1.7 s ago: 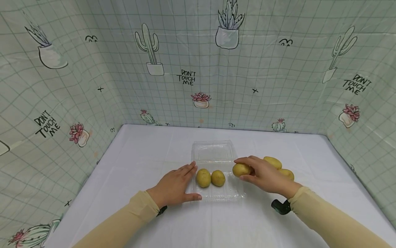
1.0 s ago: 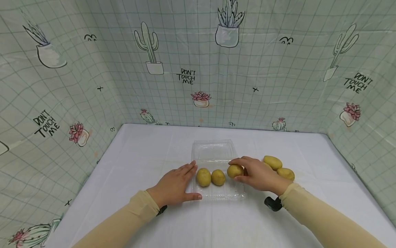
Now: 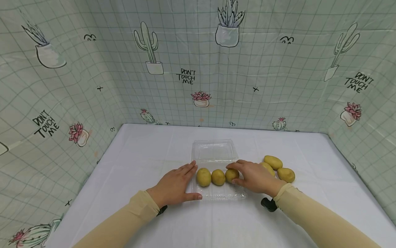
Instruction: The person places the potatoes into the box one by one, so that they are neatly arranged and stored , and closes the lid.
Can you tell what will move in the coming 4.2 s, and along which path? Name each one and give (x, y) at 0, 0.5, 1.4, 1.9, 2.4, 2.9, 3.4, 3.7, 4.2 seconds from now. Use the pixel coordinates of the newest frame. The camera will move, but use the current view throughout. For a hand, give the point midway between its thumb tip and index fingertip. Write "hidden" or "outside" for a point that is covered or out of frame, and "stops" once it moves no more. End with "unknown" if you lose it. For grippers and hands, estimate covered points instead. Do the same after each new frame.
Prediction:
right hand: (231, 174) (231, 172) (231, 171) (233, 171) (244, 165) (261, 166) (265, 168) stops

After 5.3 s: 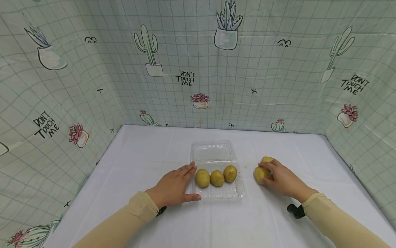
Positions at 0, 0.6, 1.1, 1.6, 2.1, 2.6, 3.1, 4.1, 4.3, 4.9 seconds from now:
yellow potato: (262, 175) (259, 176) (259, 176) (259, 176) (259, 176) (259, 176) (254, 169) (215, 181) (212, 184) (208, 188)
right hand: (260, 172) (257, 173) (257, 173) (257, 173) (256, 173) (256, 173) (252, 168) (214, 178) (210, 182) (207, 184)

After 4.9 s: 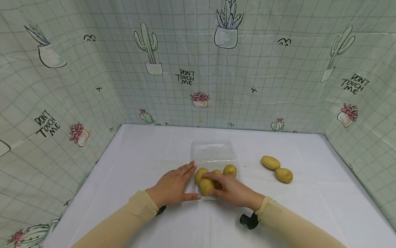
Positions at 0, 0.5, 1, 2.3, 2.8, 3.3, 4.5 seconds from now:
right hand: (206, 183) (205, 183) (205, 184) (204, 184) (205, 183) (208, 183) (239, 176)

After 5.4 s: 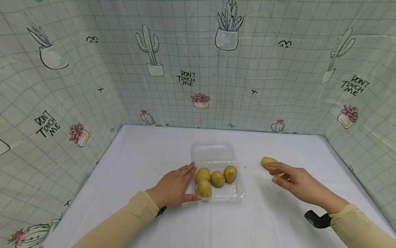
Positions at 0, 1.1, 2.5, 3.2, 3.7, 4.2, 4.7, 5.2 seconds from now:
yellow potato: (284, 176) (284, 176) (284, 177) (280, 179) (274, 178) (269, 176) (257, 174) (241, 177)
right hand: (270, 171) (286, 170) (281, 176) (276, 177) (271, 175) (266, 173) (255, 172) (239, 174)

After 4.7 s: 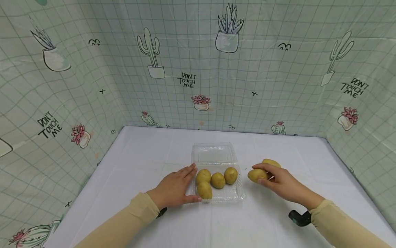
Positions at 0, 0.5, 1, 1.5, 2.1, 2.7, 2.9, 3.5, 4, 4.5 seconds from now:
yellow potato: (257, 176) (241, 178) (231, 182) (225, 186) (221, 191) stops
right hand: (255, 174) (239, 176) (229, 180) (223, 186) (219, 189) stops

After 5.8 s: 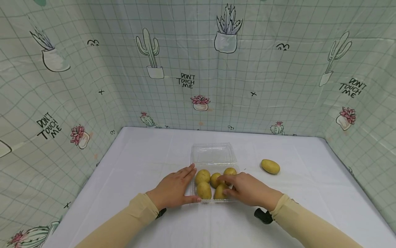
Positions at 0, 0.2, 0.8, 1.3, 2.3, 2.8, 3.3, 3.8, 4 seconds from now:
right hand: (222, 186) (223, 186) (223, 186) (227, 180) (266, 169) (275, 167) (280, 165) (274, 163) (271, 164)

